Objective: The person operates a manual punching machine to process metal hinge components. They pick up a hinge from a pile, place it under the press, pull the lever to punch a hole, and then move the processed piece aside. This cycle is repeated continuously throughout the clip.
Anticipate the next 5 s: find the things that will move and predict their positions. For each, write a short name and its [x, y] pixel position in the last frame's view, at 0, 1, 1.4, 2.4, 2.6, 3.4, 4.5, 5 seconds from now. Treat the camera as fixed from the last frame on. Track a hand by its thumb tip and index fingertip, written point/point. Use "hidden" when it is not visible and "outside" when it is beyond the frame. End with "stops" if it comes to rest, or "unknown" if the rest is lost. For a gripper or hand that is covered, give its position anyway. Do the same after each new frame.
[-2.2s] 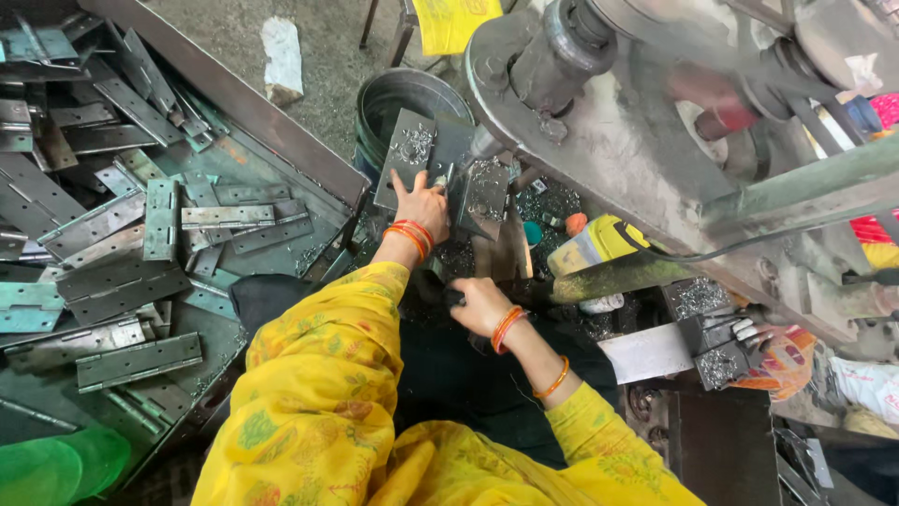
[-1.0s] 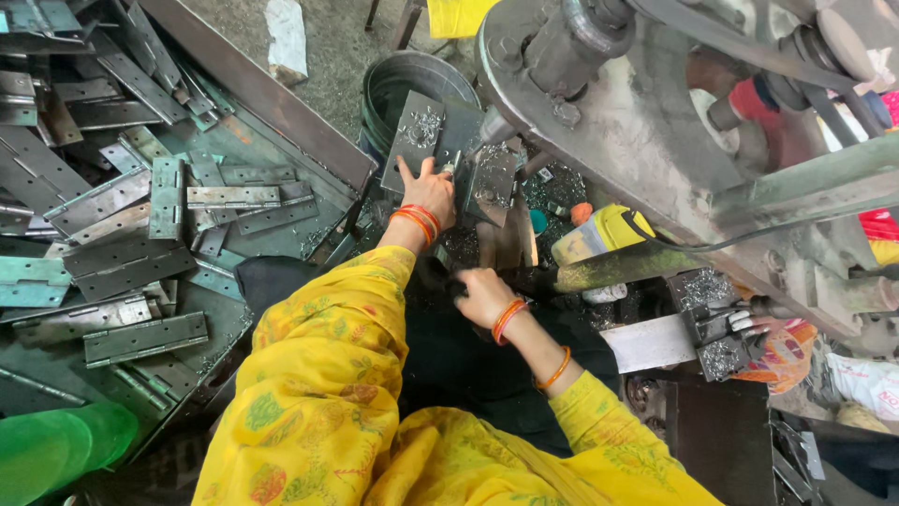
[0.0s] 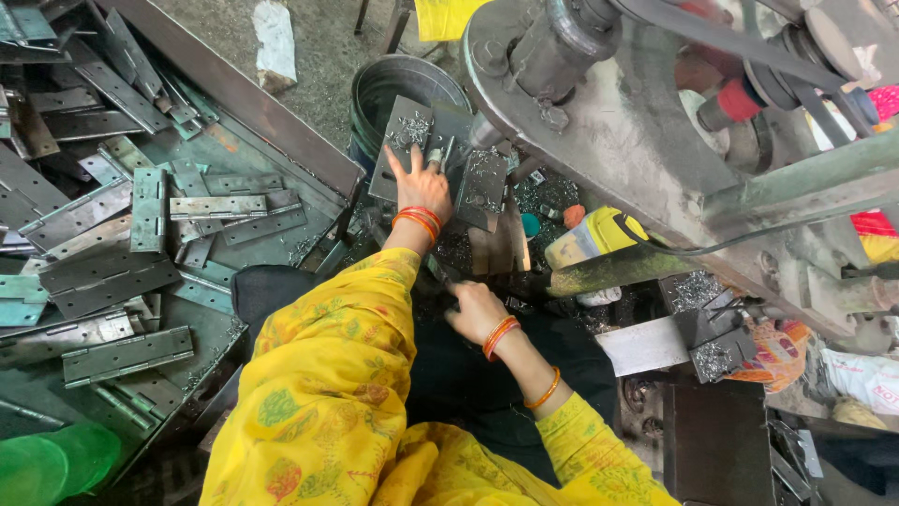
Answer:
bent metal press lever with black grip: [444, 275] [442, 278] [440, 294] [445, 276] [436, 300] [438, 263] [427, 263] [430, 263]
dark steel hinge: [447, 149] [448, 140] [453, 142] [450, 128] [450, 126] [435, 131] stops
left hand: [441, 190]/[435, 182] [439, 178]/[436, 182] [445, 174]/[438, 180] [444, 177]/[431, 176] [445, 175]/[432, 170] [252, 210]/[235, 173] unknown
right hand: [451, 317]/[449, 291] [450, 297]/[447, 277] [442, 332]/[441, 306] [450, 314]/[450, 288] [434, 342]/[432, 314] [441, 300]/[445, 270] [424, 336]/[429, 278] [420, 341]/[424, 280]

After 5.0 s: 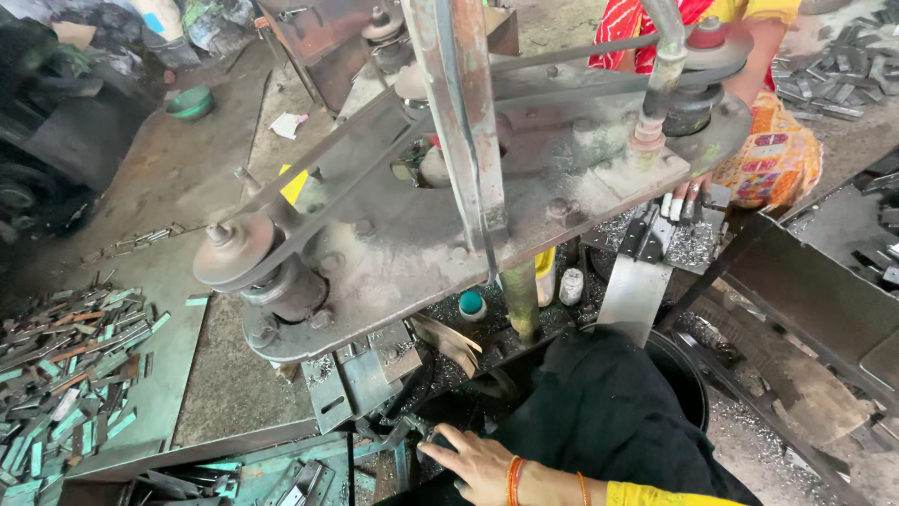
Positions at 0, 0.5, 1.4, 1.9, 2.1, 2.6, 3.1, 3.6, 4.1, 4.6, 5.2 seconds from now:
bent metal press lever with black grip: [417, 426] [417, 429] [405, 436] [404, 433] [402, 434] [402, 437] [406, 437] [407, 435] [407, 432] [415, 428] [442, 431]
grey steel hinge: hidden hidden hidden hidden hidden outside outside outside [359, 390] [374, 368] [365, 355]
right hand: [465, 490]/[422, 444] [463, 490]/[419, 445] [457, 479]/[419, 437] [460, 470]/[421, 429] [461, 470]/[422, 431] [460, 469]/[420, 431] [464, 465]/[425, 428] [466, 476]/[428, 431] [460, 481]/[424, 432] [458, 468]/[430, 421] [483, 483]/[470, 433]

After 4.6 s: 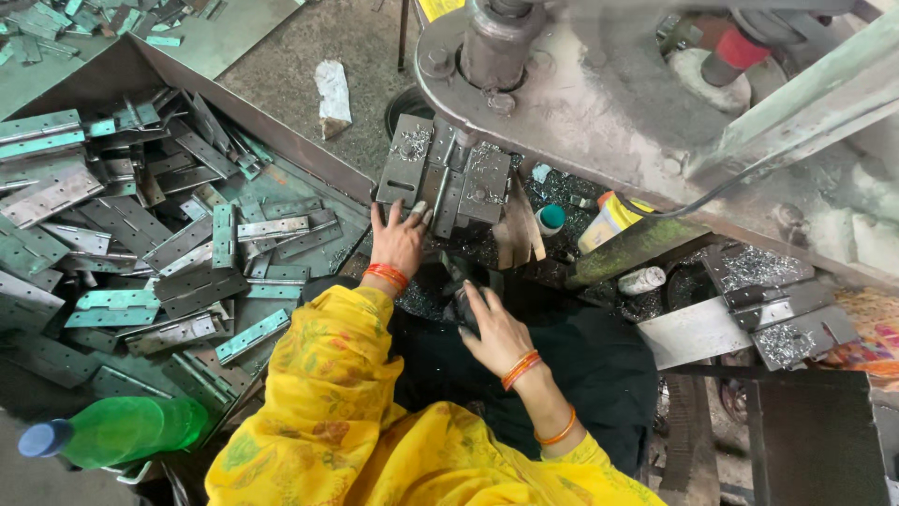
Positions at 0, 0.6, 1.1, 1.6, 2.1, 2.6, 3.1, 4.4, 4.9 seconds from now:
bent metal press lever with black grip: [454, 273] [453, 293] [452, 286] [455, 292] [463, 278] [455, 299] [453, 281] [455, 290] [450, 278]
grey steel hinge: [442, 198] [443, 181] [445, 172] [446, 170] [446, 162] [448, 162] [449, 153] [451, 159] [438, 189]
left hand: [422, 235]/[428, 208] [425, 225]/[428, 200] [431, 206]/[429, 196] [433, 216]/[429, 204] [435, 211]/[433, 198] [441, 211]/[438, 196] [438, 186]/[437, 176] [439, 190]/[434, 184] [427, 241]/[425, 225]
right hand: [462, 330]/[469, 279] [454, 353]/[472, 312] [457, 333]/[476, 294] [457, 347]/[476, 309] [460, 309]/[477, 271] [459, 357]/[475, 314] [457, 336]/[472, 288] [458, 347]/[472, 301] [454, 326]/[467, 285]

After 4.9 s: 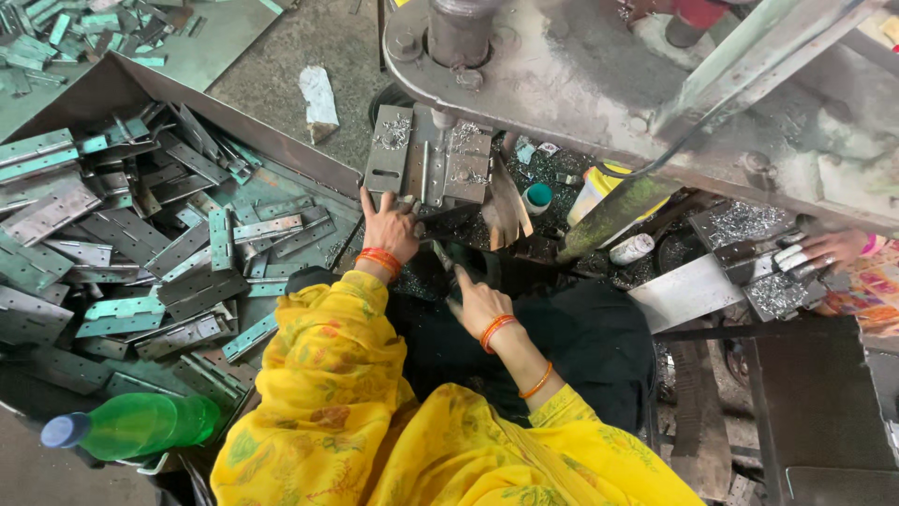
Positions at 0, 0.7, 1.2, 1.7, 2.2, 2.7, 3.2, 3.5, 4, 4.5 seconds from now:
bent metal press lever with black grip: [444, 260] [449, 262] [443, 261] [443, 261] [442, 260] [447, 261] [450, 277] [449, 267] [453, 279] [452, 277]
grey steel hinge: [424, 174] [432, 183] [446, 194] [427, 184] [432, 178] [434, 176] [436, 176] [435, 174] stops
left hand: [418, 225]/[415, 211] [422, 217]/[422, 203] [406, 189]/[414, 172] [416, 197]/[409, 171] [430, 221]/[422, 197] [430, 221]/[423, 198] [437, 218]/[427, 199] stops
right hand: [451, 303]/[460, 263] [453, 309]/[464, 266] [465, 231]/[477, 207] [441, 229]/[436, 205] [442, 300]/[451, 264] [444, 307]/[444, 271] [455, 319]/[452, 294] [455, 306]/[452, 281] [453, 319]/[451, 297] [451, 315]/[449, 292]

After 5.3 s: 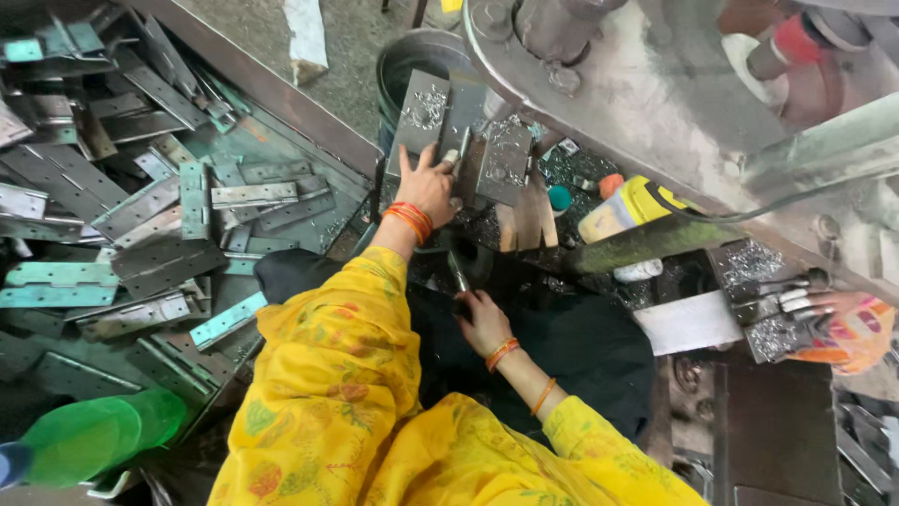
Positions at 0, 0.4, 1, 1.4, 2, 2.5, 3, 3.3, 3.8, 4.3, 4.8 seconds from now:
grey steel hinge: [461, 155] [469, 164] [466, 159] [467, 164] [469, 154] [465, 135] [466, 125] [467, 136] [469, 123] [470, 118] [462, 108]
left hand: [462, 211]/[454, 185] [463, 211]/[454, 187] [449, 206]/[447, 195] [450, 198]/[446, 191] [453, 187]/[450, 182] [455, 174]/[453, 173] [459, 175]/[452, 166] [461, 186]/[454, 173] [461, 184]/[455, 172] [460, 168]/[454, 159] [407, 184]/[399, 151]
right hand: [462, 321]/[462, 300] [468, 315]/[470, 292] [462, 319]/[463, 301] [464, 315]/[465, 293] [457, 329]/[458, 306] [465, 300]/[468, 278] [463, 312]/[462, 284] [465, 317]/[464, 291] [465, 310]/[467, 286] [462, 323]/[462, 297] [468, 306]/[469, 285]

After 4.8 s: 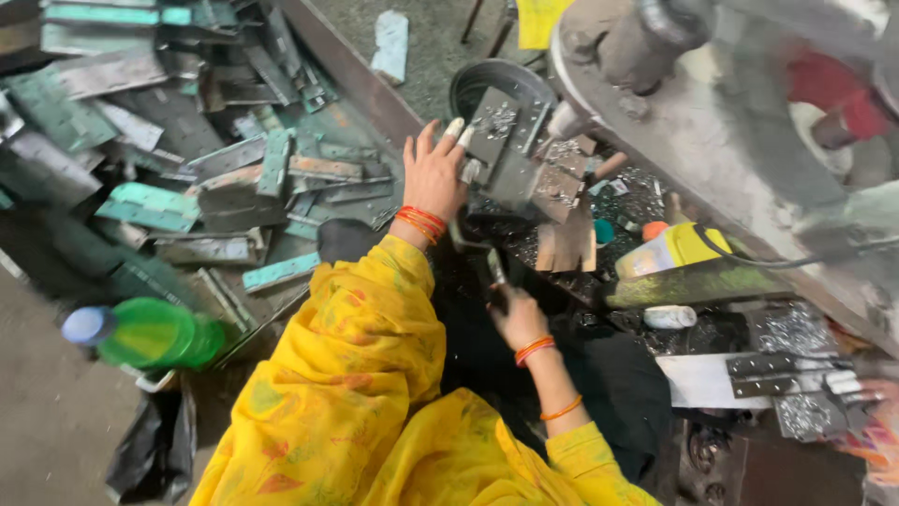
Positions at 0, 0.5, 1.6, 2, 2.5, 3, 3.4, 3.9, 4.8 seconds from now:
bent metal press lever with black grip: [496, 270] [485, 255] [490, 255] [492, 256] [490, 258] [491, 256] [482, 282] [493, 253] [483, 273]
shiny teal-tinted steel hinge: [281, 271] [268, 287] [302, 197] [505, 183] [509, 179] [505, 176] [510, 170] [510, 155] [515, 139]
left hand: [463, 173]/[463, 141] [275, 299]/[247, 272] [309, 210]/[287, 170] [497, 216]/[500, 175] [494, 207]/[501, 183] [488, 200]/[491, 189] [492, 198]/[494, 183] [497, 188]/[492, 179] [502, 178]/[495, 171]
right hand: [491, 305]/[496, 286] [489, 286]/[493, 268] [485, 292]/[489, 274] [487, 294]/[490, 270] [482, 298]/[487, 273] [482, 294]/[489, 268] [473, 323]/[480, 294] [492, 296]/[498, 272] [476, 315]/[482, 287]

